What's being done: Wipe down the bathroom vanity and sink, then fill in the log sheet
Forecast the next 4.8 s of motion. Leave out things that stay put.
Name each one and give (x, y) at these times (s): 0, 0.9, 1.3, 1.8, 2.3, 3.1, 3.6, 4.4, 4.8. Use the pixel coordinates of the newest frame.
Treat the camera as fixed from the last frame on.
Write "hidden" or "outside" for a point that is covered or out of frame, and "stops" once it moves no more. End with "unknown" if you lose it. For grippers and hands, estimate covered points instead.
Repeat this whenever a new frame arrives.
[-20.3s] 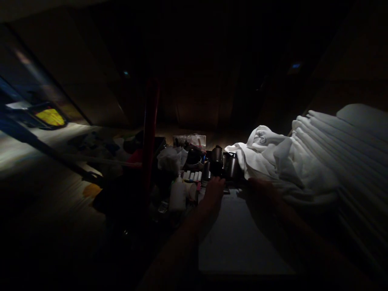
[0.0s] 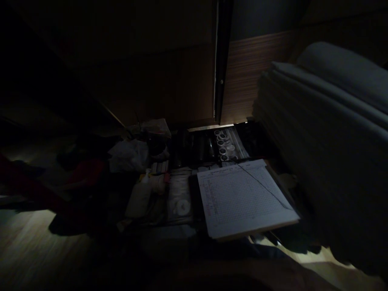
smartphone with red case: (195, 196) (195, 196) (195, 189) (172, 206) (172, 212) (185, 215) (186, 215) (185, 214) (188, 209)
black pen: hidden hidden hidden hidden (231, 191) (247, 181) (237, 198) (230, 196) (233, 201)

